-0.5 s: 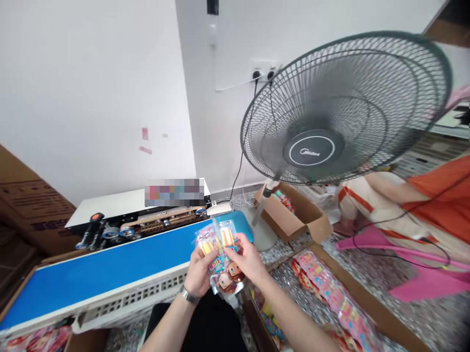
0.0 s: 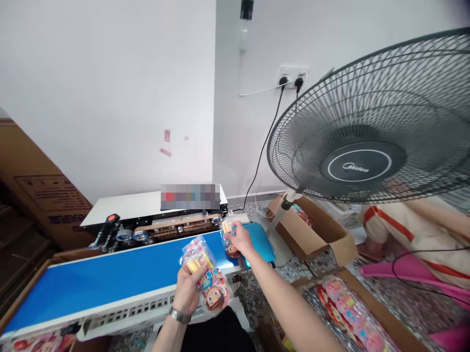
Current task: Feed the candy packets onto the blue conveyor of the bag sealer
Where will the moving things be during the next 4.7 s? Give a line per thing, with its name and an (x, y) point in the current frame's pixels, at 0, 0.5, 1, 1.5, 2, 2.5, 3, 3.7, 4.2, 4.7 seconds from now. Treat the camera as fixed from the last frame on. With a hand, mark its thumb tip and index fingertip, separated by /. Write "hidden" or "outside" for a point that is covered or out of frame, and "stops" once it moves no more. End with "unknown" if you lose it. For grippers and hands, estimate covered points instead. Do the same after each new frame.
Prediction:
bunch of yellow candy packets: (204, 275) (208, 278) (211, 279) (212, 283) (206, 280) (205, 279) (198, 274) (204, 272) (206, 278) (202, 280)
cartoon candy packet: (230, 240) (181, 248) (181, 248) (181, 248) hidden hidden hidden hidden hidden hidden
cartoon candy packet: hidden hidden hidden hidden (234, 244) (204, 239) (204, 239) (204, 239) hidden hidden
cartoon candy packet: hidden hidden hidden hidden hidden hidden (220, 260) (196, 238) stops
cartoon candy packet: hidden hidden hidden hidden hidden hidden hidden hidden (230, 238) (180, 249)
left hand: (207, 263)/(205, 254) (207, 268)/(204, 256) (213, 274)/(211, 261) (217, 279)/(216, 266) (206, 267)/(204, 257) (203, 265)/(202, 255) stops
right hand: (228, 233)/(231, 223) (215, 251)/(214, 255) (216, 248)/(214, 251) (218, 248)/(218, 251) (235, 235)/(235, 234) (215, 243)/(215, 239) (221, 250)/(220, 252) (211, 247)/(209, 248) (232, 226)/(230, 227) (220, 248)/(219, 249)

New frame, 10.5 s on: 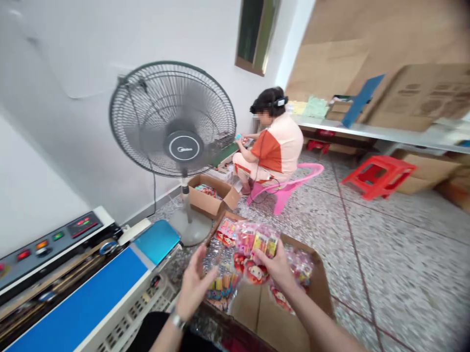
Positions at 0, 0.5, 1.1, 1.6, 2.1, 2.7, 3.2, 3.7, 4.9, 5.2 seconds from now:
bunch of pink candy packets: (256, 250) (201, 272) (158, 286) (117, 293) (97, 311) (86, 326) (89, 322) (83, 326) (80, 324) (84, 322)
cartoon candy packet: hidden hidden hidden hidden hidden (130, 256) (39, 310) (39, 310) hidden hidden
cartoon candy packet: hidden hidden hidden hidden hidden hidden hidden (128, 258) outside outside
cartoon candy packet: hidden hidden hidden hidden hidden hidden hidden hidden (119, 269) (128, 257)
left hand: (210, 268)/(201, 248) (186, 268)/(182, 259) (142, 280)/(144, 268) (100, 293)/(100, 285) (86, 308)/(79, 302) (77, 316)/(72, 313) (77, 315)/(67, 311) (73, 319)/(62, 319) stops
right hand: (256, 249)/(265, 237) (210, 261)/(218, 246) (155, 281)/(158, 264) (122, 288)/(124, 255) (102, 287)/(112, 273) (130, 250)/(132, 240) (95, 301)/(102, 293) (130, 246)/(136, 243) (122, 252)/(127, 254) (128, 240)/(131, 244)

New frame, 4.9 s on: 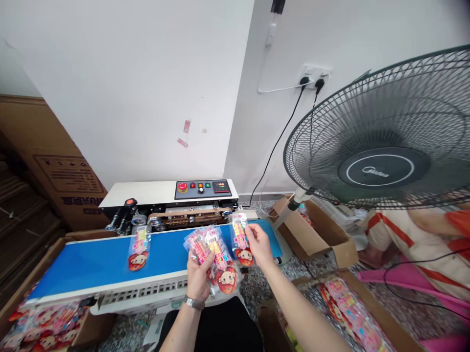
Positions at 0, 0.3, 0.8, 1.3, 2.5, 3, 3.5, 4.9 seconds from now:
cartoon candy packet: (241, 241) (241, 233) (195, 227) (195, 227) hidden hidden hidden hidden
cartoon candy packet: hidden hidden hidden (241, 235) (110, 251) hidden hidden hidden
cartoon candy packet: hidden hidden hidden hidden (246, 233) (204, 227) (204, 227) hidden
cartoon candy packet: hidden hidden hidden hidden hidden hidden (246, 235) (99, 254)
right hand: (246, 228)/(244, 231) (244, 219)/(243, 222) (226, 248)/(227, 249) (242, 221)/(241, 223) (250, 220)/(248, 222) (220, 255)/(222, 245) (243, 223)/(247, 219) (243, 224)/(244, 224)

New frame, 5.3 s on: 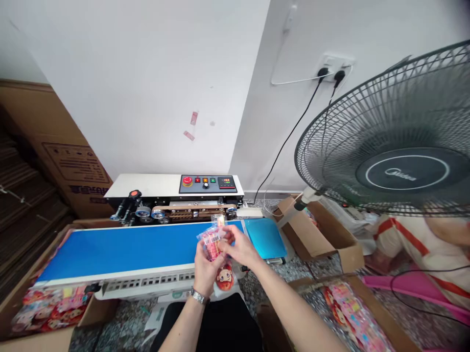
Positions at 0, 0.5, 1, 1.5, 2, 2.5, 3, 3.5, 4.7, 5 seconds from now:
cartoon candy packet: hidden hidden (229, 264) (228, 257) (248, 230) (207, 223) (207, 223) (207, 223) hidden hidden
cartoon candy packet: hidden hidden hidden hidden hidden hidden hidden hidden (249, 232) (225, 231)
left hand: (225, 251)/(211, 238) (224, 254)/(212, 241) (228, 258)/(213, 240) (225, 254)/(212, 239) (217, 248)/(212, 243) (219, 249)/(215, 241) (218, 250)/(216, 242) (221, 252)/(219, 244) (218, 251)/(216, 245) (216, 248)/(212, 241)
right hand: (221, 240)/(224, 228) (225, 240)/(228, 227) (228, 244)/(223, 238) (228, 243)/(229, 235) (244, 218)/(248, 215) (224, 240)/(223, 240) (225, 241)/(225, 243) (244, 229)/(246, 231) (247, 221)/(249, 218) (231, 226)/(232, 219)

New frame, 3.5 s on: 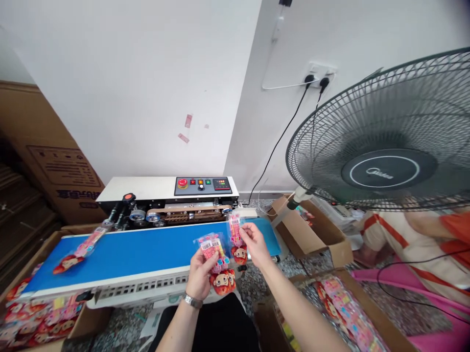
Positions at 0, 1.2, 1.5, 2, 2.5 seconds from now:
cartoon candy packet: hidden (244, 232) (221, 232) (173, 240) (173, 240)
cartoon candy packet: hidden hidden hidden (245, 236) (206, 228)
left hand: (217, 253)/(215, 245) (215, 252)/(212, 246) (212, 250)/(208, 242) (213, 251)/(208, 244) (208, 246)/(212, 240)
right hand: (239, 230)/(242, 231) (242, 222)/(244, 219) (227, 227)/(228, 220) (246, 223)/(244, 225) (217, 250)/(215, 238)

